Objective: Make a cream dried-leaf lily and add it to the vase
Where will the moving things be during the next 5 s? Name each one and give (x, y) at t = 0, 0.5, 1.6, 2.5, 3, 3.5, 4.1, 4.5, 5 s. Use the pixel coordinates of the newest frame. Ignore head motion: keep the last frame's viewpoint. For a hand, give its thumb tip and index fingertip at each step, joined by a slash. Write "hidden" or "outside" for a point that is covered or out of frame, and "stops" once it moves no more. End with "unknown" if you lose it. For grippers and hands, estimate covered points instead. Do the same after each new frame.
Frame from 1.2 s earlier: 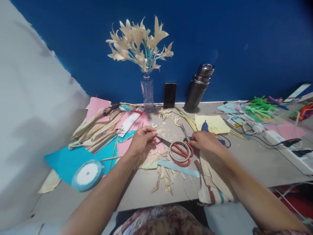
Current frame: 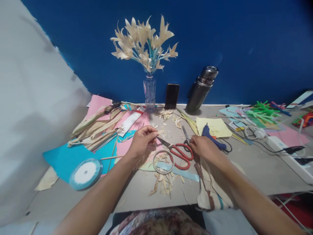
black-handled scissors: (187, 138) (187, 140) (187, 139) (166, 143) (165, 146) stops
cream dried-leaf petal: (158, 133) (159, 134) (160, 132) (151, 132) (152, 133) stops
left hand: (160, 133)/(156, 133) (160, 134)/(157, 132) (157, 132)/(154, 131) (150, 129)/(148, 127) (152, 131)/(149, 127) (151, 131)/(149, 127) (151, 132)/(149, 127) (153, 131)/(150, 127) (154, 133)/(150, 127)
right hand: (193, 144)/(192, 147) (194, 145)/(196, 148) (187, 138)/(187, 141) (174, 152)/(174, 156) (170, 156)/(174, 157) (168, 157)/(175, 159) (168, 158)/(176, 159) (171, 156)/(175, 160) (173, 156)/(176, 161)

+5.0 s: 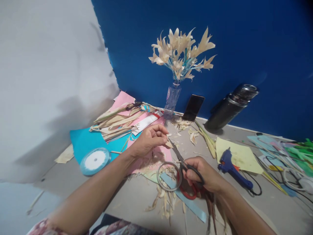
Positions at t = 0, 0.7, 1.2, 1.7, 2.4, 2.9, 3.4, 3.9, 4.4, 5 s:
black-handled scissors: (181, 161) (181, 161) (181, 161) (181, 161) (192, 152) (190, 155) (187, 154) (190, 152) stops
cream dried-leaf petal: (168, 144) (169, 144) (168, 144) (168, 143) (168, 133) (170, 134) (174, 139) (183, 152) (202, 141) (221, 135)
left hand: (170, 141)/(167, 134) (171, 141)/(166, 135) (169, 141)/(166, 135) (170, 140)/(166, 134) (168, 134)/(161, 130) (168, 133)/(163, 133) (174, 140)/(168, 139) (189, 156)/(181, 156) (184, 146)/(182, 146) (193, 132)/(193, 133)
right hand: (186, 175)/(186, 180) (184, 175)/(186, 181) (186, 176)/(185, 181) (180, 174)/(186, 181) (189, 157)/(199, 161) (188, 160)/(196, 161) (190, 153)/(191, 155) (184, 153)/(185, 156) (204, 141)/(205, 149) (224, 135)/(222, 141)

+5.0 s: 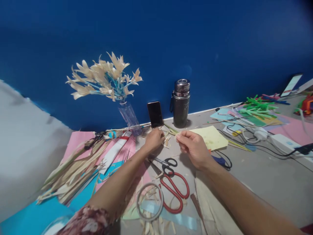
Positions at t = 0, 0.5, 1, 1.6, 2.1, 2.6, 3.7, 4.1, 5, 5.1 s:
black-handled scissors: (164, 163) (164, 163) (164, 163) (164, 163) (164, 163) (163, 165) (147, 178) (148, 178) (165, 155) (165, 155)
cream dried-leaf petal: (176, 136) (173, 140) (166, 148) (166, 149) (167, 157) (160, 156) stops
cream dried-leaf petal: (163, 134) (156, 134) (162, 150) (147, 159) (143, 160) (142, 159) (134, 159) (135, 159) (154, 165) (155, 166)
left hand: (164, 138)/(165, 140) (155, 130)/(153, 132) (161, 149)/(158, 147) (145, 158)/(141, 160) (140, 158)/(138, 159) (139, 158)/(137, 158) (131, 158)/(129, 158) (131, 158)/(129, 158) (151, 167)/(149, 167) (150, 167)/(150, 168)
right hand: (176, 136)/(179, 141) (172, 140)/(175, 145) (166, 149)/(171, 151) (169, 153)/(168, 155) (172, 154)/(172, 158) (169, 168)/(171, 164) (148, 185)/(161, 189) (148, 185)/(163, 190) (155, 164)/(161, 157) (155, 166)/(161, 159)

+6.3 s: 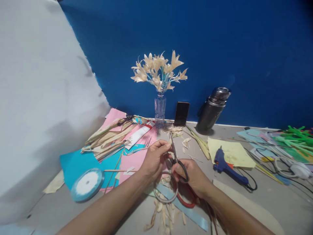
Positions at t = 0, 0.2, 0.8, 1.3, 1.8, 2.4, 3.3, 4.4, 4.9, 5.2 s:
black-handled scissors: (176, 160) (176, 160) (176, 160) (176, 160) (180, 160) (182, 157) (180, 164) stops
cream dried-leaf petal: (184, 149) (184, 149) (184, 149) (184, 149) (184, 149) (184, 149) (184, 149) (184, 149) (184, 149) (185, 143)
cream dried-leaf petal: (170, 144) (170, 144) (170, 143) (170, 143) (176, 149) (171, 144) (179, 163) (176, 148) (175, 149) (173, 146)
left hand: (173, 145)/(169, 148) (173, 145)/(169, 148) (173, 146)/(169, 148) (172, 146)/(168, 148) (178, 153)/(173, 155) (171, 144)/(168, 144) (181, 161)/(179, 155) (178, 154)/(175, 155) (177, 154)/(174, 156) (176, 150)/(172, 152)
right hand: (172, 164)/(177, 178) (172, 164)/(178, 178) (174, 163)/(177, 178) (173, 165)/(180, 179) (172, 167)/(177, 173) (187, 161)/(189, 163) (181, 164)/(182, 166) (193, 143)/(192, 145) (187, 144)/(188, 146) (189, 138)/(188, 140)

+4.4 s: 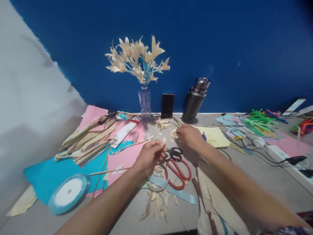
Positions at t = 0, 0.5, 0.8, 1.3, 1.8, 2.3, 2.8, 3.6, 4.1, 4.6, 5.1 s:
cream dried-leaf petal: (173, 138) (173, 138) (171, 134) (169, 135) (160, 141) (163, 140) (164, 141) (166, 142) (162, 139) (165, 139) (167, 138)
left hand: (166, 145)/(163, 147) (165, 146)/(163, 148) (164, 142)/(160, 145) (163, 143)/(160, 145) (164, 144)/(161, 144) (164, 144)/(161, 144) (164, 144)/(161, 145) (166, 145)/(164, 145) (163, 142)/(159, 143) (167, 146)/(163, 147) (165, 144)/(161, 145)
right hand: (180, 133)/(179, 135) (174, 135)/(176, 137) (175, 129)/(175, 132) (173, 133)/(173, 135) (166, 138)/(170, 138) (166, 137)/(169, 139) (164, 140)/(168, 145) (164, 142)/(168, 146) (163, 144)/(163, 143) (165, 143)/(167, 146) (167, 138)/(167, 139)

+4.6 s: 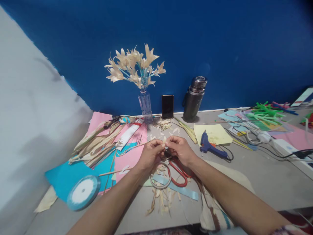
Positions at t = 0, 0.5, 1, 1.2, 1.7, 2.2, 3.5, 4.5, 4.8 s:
blue hot glue gun: (209, 147) (209, 147) (209, 147) (209, 147) (209, 144) (212, 143) (227, 137) (225, 139) (231, 139)
cream dried-leaf petal: (165, 140) (167, 138) (176, 139) (178, 139) (178, 139) hidden hidden hidden hidden
cream dried-leaf petal: (163, 142) (164, 139) (162, 138) (162, 136) (169, 130) (199, 129) (202, 132) (201, 134) (189, 125)
left hand: (167, 146)/(164, 147) (166, 144)/(163, 145) (164, 142)/(162, 143) (164, 141)/(160, 142) (170, 133)/(167, 135) (204, 129)/(200, 129) (203, 133)/(202, 134) (204, 133)/(201, 134) (192, 128)/(187, 129)
right hand: (165, 143)/(168, 146) (167, 139)/(168, 139) (178, 140)/(178, 140) (197, 135)/(195, 136) (216, 151)/(213, 147) (218, 151)/(214, 145) (224, 145)/(218, 138) (223, 147)/(218, 143) (228, 144)/(230, 143)

